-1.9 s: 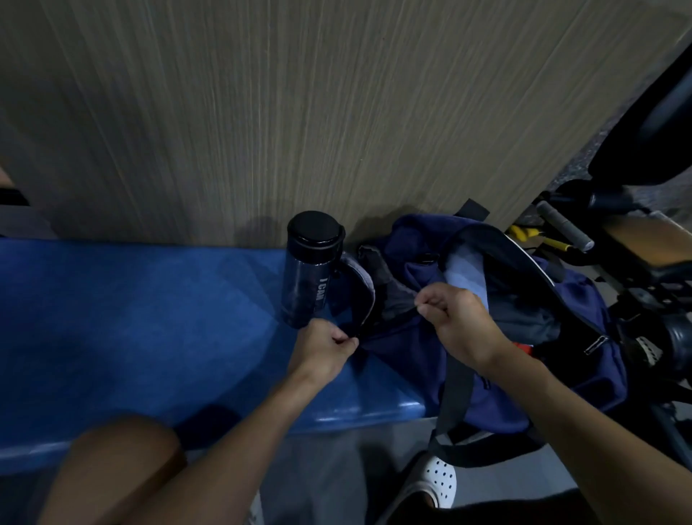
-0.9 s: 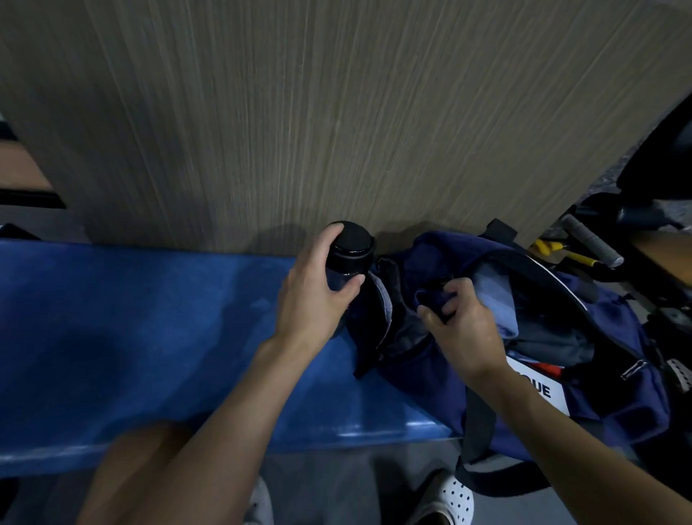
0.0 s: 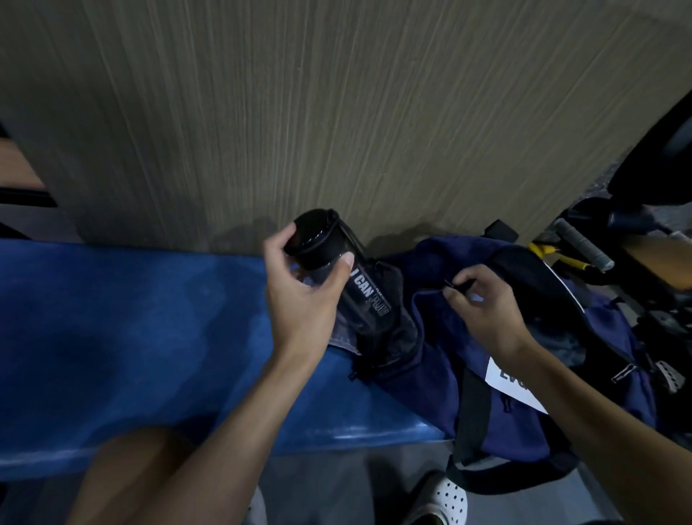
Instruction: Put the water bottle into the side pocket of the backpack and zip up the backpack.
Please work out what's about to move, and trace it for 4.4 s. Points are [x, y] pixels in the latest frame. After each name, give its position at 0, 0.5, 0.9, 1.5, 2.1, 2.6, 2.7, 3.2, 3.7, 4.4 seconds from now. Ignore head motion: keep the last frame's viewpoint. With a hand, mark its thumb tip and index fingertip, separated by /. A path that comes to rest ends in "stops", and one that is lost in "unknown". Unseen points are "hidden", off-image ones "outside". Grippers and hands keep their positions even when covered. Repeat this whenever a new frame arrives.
dark water bottle with black lid: [348, 277] [367, 324] [381, 334] [396, 343] [401, 353] [397, 355] [399, 352] [402, 363] hidden hidden
navy blue duffel bag: [506, 346] [514, 348] [522, 348] [519, 344] [522, 343] [521, 345] [520, 345] [523, 352] [541, 357] [518, 346]
left hand: [349, 257]/[301, 227] [354, 307]/[331, 301] [348, 302]/[342, 319] [377, 330]/[374, 323] [399, 380]/[390, 340] [407, 368]/[395, 324] [412, 363]/[398, 330] [405, 349]/[400, 327] [498, 317]/[498, 276] [648, 378]/[622, 365]
right hand: [446, 290]/[453, 289] [437, 293]/[442, 281] [431, 282]/[437, 254] [428, 273]/[436, 243] [426, 272]/[433, 243] [425, 279]/[429, 250] [426, 281]/[429, 252] [435, 306]/[442, 271] [512, 324]/[525, 280] [642, 380]/[656, 359]

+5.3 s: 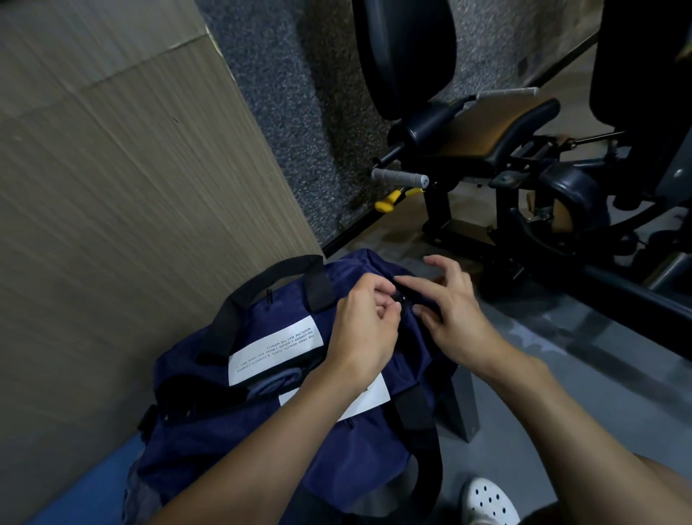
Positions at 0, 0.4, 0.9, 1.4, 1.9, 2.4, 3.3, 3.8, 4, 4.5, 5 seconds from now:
navy blue duffel bag: [303, 381] [300, 382] [299, 387] [299, 386] [310, 385] [310, 381] [318, 375] [320, 378] [322, 379] [317, 382] [308, 390]
left hand: [396, 299]/[396, 289] [375, 301]/[377, 301] [353, 314]/[355, 313] [330, 317]/[330, 318] [298, 328]/[297, 327] [275, 341]/[271, 341] [211, 375]/[201, 374] [165, 393]/[150, 394] [144, 400]/[128, 400] [110, 424]/[97, 424] [114, 488]/[112, 504]
right hand: [417, 309]/[395, 277] [416, 299]/[402, 292] [394, 309]/[390, 306] [369, 314]/[366, 311] [347, 322]/[341, 321] [311, 347]/[307, 336] [269, 364]/[268, 345] [228, 390]/[234, 367] [237, 373]/[243, 367] [230, 382]/[229, 374] [201, 464]/[197, 438]

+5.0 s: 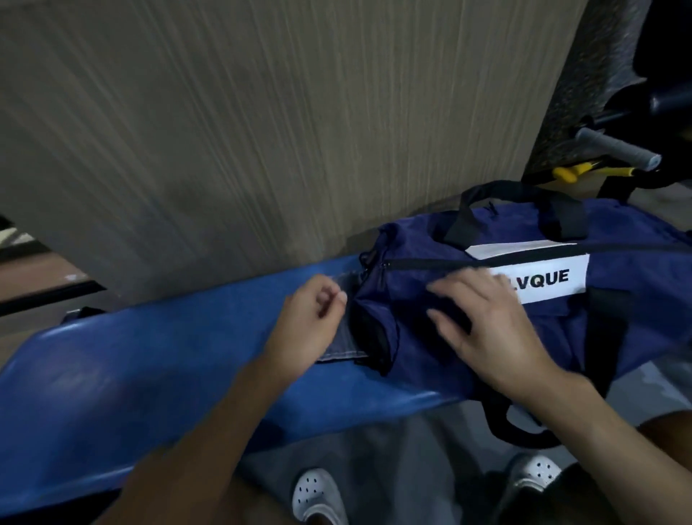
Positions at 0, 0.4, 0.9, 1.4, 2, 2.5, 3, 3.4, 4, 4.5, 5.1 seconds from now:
navy blue duffel bag: [519, 301] [519, 301] [514, 300] [510, 300] [506, 301] [505, 300] [497, 300] [500, 299] [487, 296] [483, 302] [483, 303]
left hand: [340, 295]/[341, 305] [368, 370]/[363, 386] [375, 365]/[369, 367] [365, 358]/[368, 366] [360, 347]/[362, 336] [356, 337]/[353, 337] [350, 326]/[350, 323] [351, 312]/[354, 310] [340, 297]/[340, 296] [315, 284]/[312, 282] [331, 291]/[329, 288]
right hand: [434, 310]/[431, 289] [403, 413]/[405, 378] [392, 380]/[396, 364] [381, 368]/[393, 374] [379, 359]/[389, 379] [379, 354]/[388, 366] [372, 348]/[381, 358] [371, 328]/[382, 336] [356, 309]/[370, 305] [369, 341]/[379, 344] [351, 311]/[357, 308]

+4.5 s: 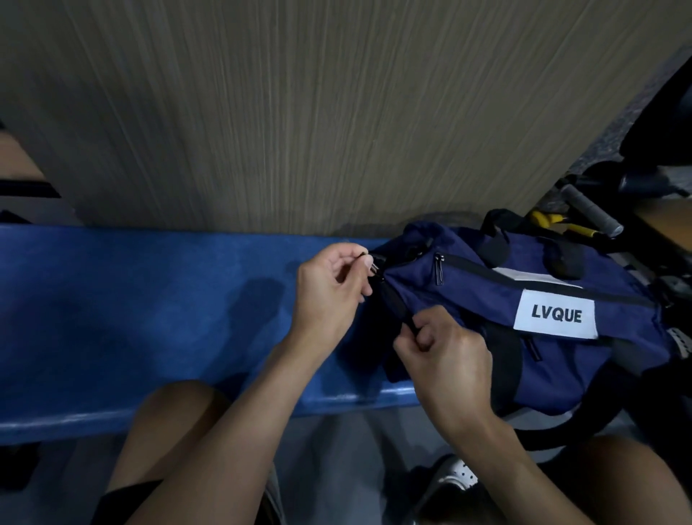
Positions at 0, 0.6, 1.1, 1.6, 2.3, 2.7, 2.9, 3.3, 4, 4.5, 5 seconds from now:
navy blue duffel bag: [521, 316] [514, 316] [512, 321] [511, 321] [505, 316] [506, 315] [513, 313] [539, 334] [529, 330] [494, 322] [416, 303]
left hand: [362, 255]/[365, 253] [372, 267]/[375, 264] [363, 258]/[364, 252] [360, 247]/[362, 245] [349, 255]/[344, 255] [345, 272]/[342, 267] [342, 247]/[345, 238] [503, 299]/[484, 273] [487, 267]/[463, 267] [448, 234]/[418, 235] [331, 179]/[323, 183]
right hand: [402, 328]/[415, 333] [386, 293]/[394, 292] [371, 286]/[384, 267] [390, 277]/[399, 273] [402, 279]/[407, 280] [394, 282]/[402, 282] [393, 279]/[401, 277] [584, 318]/[564, 284] [588, 305]/[587, 293] [595, 326]/[598, 320] [578, 238]/[575, 245]

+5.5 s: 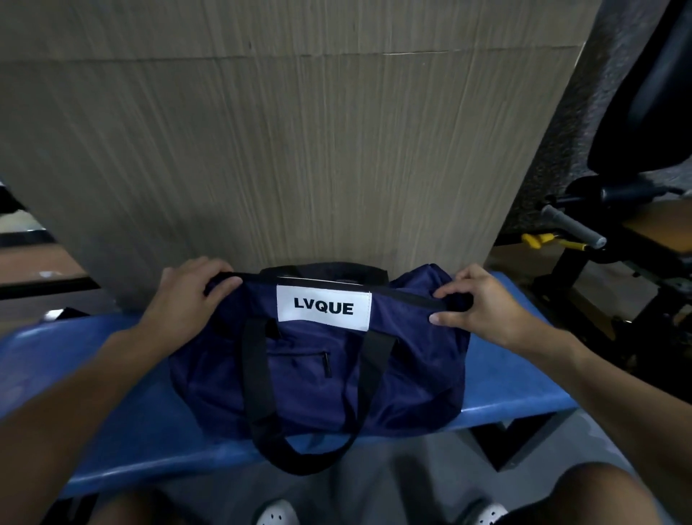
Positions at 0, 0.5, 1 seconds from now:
navy blue duffel bag: [321, 353] [326, 349] [299, 315]
left hand: [234, 279]/[232, 281] [244, 269]/[234, 275] [215, 235]/[208, 245]
right hand: [432, 321]/[433, 297] [443, 274]/[449, 277] [412, 238]/[414, 237]

